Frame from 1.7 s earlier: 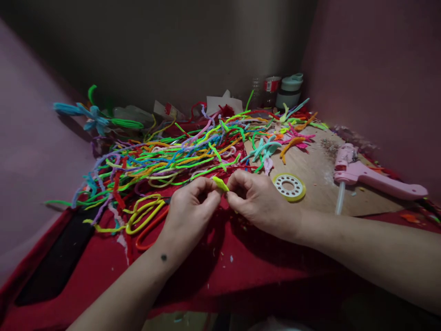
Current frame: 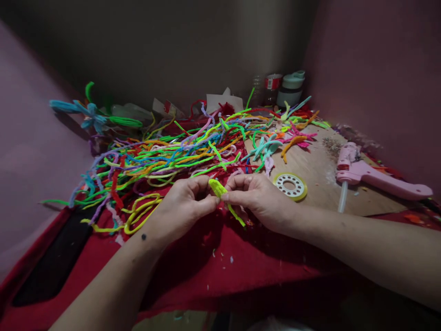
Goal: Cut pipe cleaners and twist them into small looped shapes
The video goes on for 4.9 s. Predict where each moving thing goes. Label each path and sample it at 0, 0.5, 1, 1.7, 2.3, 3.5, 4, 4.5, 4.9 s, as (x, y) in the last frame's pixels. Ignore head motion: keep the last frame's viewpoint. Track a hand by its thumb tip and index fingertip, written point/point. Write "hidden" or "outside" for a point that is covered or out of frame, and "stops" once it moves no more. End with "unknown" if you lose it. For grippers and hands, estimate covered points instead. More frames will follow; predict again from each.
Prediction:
neon yellow pipe cleaner: (223, 193) (223, 193) (228, 188) (230, 174) (227, 178) (229, 179) (232, 180) (230, 180) (236, 180)
left hand: (222, 200)/(223, 201) (221, 187)/(220, 194) (224, 191)/(224, 192) (242, 195)/(238, 202) (219, 181)/(217, 195) (230, 191)/(225, 196) (225, 192)/(227, 191) (228, 192)/(228, 203) (225, 203)/(227, 200)
right hand: (222, 200)/(230, 200) (221, 201)/(229, 208) (219, 190)/(236, 201) (225, 176)/(236, 188) (226, 174)/(236, 189) (224, 182)/(226, 188) (229, 189)/(235, 197) (228, 185)/(228, 196) (228, 192)/(239, 199)

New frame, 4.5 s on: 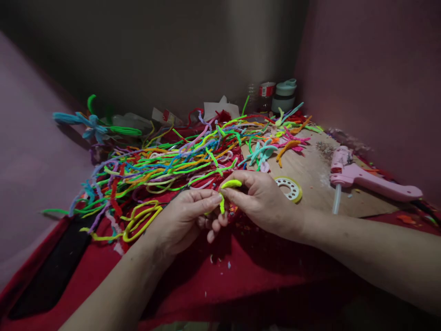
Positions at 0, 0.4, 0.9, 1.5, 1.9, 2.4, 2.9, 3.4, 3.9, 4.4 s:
neon yellow pipe cleaner: (226, 186) (232, 185) (226, 187) (222, 179) (259, 129) hidden hidden hidden hidden hidden
neon yellow pipe cleaner: hidden hidden hidden hidden hidden hidden hidden hidden (206, 118) (227, 74)
left hand: (224, 197)/(224, 208) (222, 208)/(224, 206) (223, 199)/(223, 217) (212, 192)/(216, 189) (251, 135)/(247, 147) (236, 125)/(236, 126) (166, 147)/(172, 147) (198, 151)/(199, 152) (199, 157)/(197, 152) (197, 154)/(198, 152)
right hand: (224, 190)/(224, 201) (225, 197)/(235, 204) (224, 191)/(224, 200) (223, 174)/(226, 190) (214, 213)/(230, 225) (214, 205)/(223, 221) (271, 103)/(277, 107) (207, 139)/(200, 142) (212, 115)/(207, 117) (226, 76)/(233, 75)

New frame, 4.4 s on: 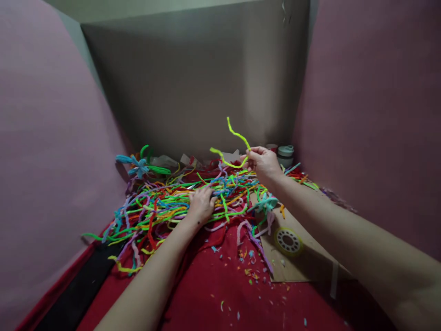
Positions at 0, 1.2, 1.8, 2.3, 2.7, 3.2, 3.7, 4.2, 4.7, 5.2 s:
neon yellow pipe cleaner: (247, 150) (234, 206) (228, 205) (219, 206) (216, 212) (212, 207) (222, 197) (224, 202) (222, 201) (229, 204)
left hand: (216, 197)/(216, 195) (222, 191)/(226, 194) (229, 200)/(232, 204) (219, 191)/(217, 198) (205, 188)/(205, 193) (182, 180)/(186, 185) (241, 213)/(239, 216) (239, 210)/(237, 214) (234, 206)/(231, 215) (238, 209)/(233, 217)
right hand: (246, 151)/(251, 151) (238, 202)/(237, 209) (233, 217)/(231, 228) (231, 227)/(235, 237) (232, 230)/(235, 242) (232, 229)/(234, 240) (233, 220)/(236, 231) (237, 225)/(235, 229) stops

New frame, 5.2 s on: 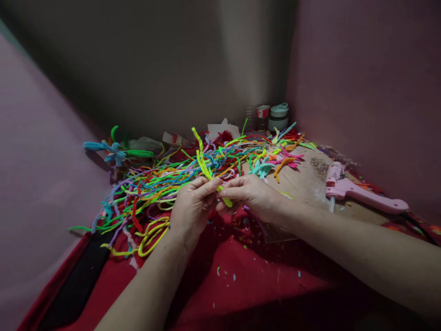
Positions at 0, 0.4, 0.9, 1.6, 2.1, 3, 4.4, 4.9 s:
neon yellow pipe cleaner: (209, 177) (212, 177) (221, 181) (214, 200) (214, 192) (218, 188) (222, 196) (214, 188)
left hand: (222, 181)/(216, 190) (226, 183)/(221, 192) (223, 189)/(228, 191) (224, 196)/(214, 205) (219, 193)/(218, 194) (218, 187)/(214, 196) (220, 188)/(217, 194) (211, 181)/(209, 185)
right hand: (218, 196)/(220, 202) (224, 197)/(219, 203) (231, 197)/(230, 202) (232, 203)/(229, 208) (220, 200)/(226, 207) (221, 196)/(227, 205) (220, 198)/(223, 204) (222, 194)/(222, 194)

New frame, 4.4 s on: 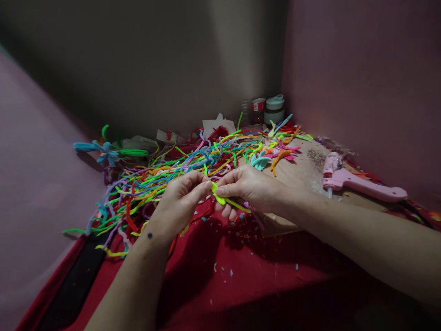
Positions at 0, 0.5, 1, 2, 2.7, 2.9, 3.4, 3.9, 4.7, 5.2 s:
neon yellow pipe cleaner: (216, 191) (207, 184) (207, 172) (211, 164) (209, 182) (208, 180) (206, 182) (206, 182) (217, 152) (207, 166)
scissors with red and yellow handles: (175, 237) (175, 237) (175, 237) (158, 228) (180, 221) (186, 218) (187, 219) (188, 217) (171, 224) (158, 228)
left hand: (213, 184)/(211, 189) (203, 177)/(202, 181) (188, 171)/(186, 169) (158, 234)/(159, 219) unknown
right hand: (213, 193)/(217, 200) (215, 189)/(215, 189) (220, 178)/(223, 176) (229, 168)/(226, 167) (224, 186)/(224, 187) (224, 186)/(221, 186) (224, 190)/(222, 191) (223, 190)/(225, 191) (231, 162)/(233, 161) (221, 174)/(223, 175)

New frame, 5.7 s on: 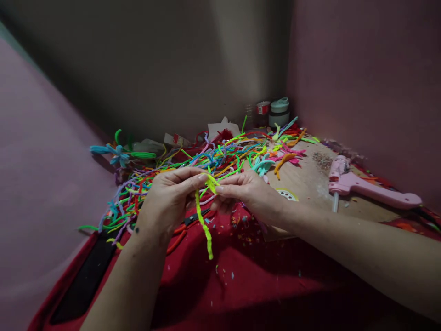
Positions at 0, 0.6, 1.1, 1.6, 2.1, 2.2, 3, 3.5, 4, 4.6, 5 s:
neon yellow pipe cleaner: (210, 183) (216, 191) (219, 199) (219, 201) (231, 176) (232, 176) (232, 178) (221, 190) (217, 190) stops
left hand: (210, 177)/(209, 178) (216, 185)/(216, 186) (216, 189)/(217, 189) (217, 188)/(218, 180) (236, 199)/(232, 207) (237, 199)/(232, 213) (226, 187)/(225, 194) (223, 189)/(221, 189) (220, 191)/(218, 192) (219, 192)/(215, 192) (218, 193)/(213, 194)
right hand: (213, 189)/(216, 203) (215, 194)/(220, 209) (214, 204)/(224, 213) (215, 207)/(229, 213) (218, 179)/(226, 184) (221, 178)/(228, 182) (223, 175)/(231, 179) (219, 202)/(225, 206) (220, 197)/(225, 198) stops

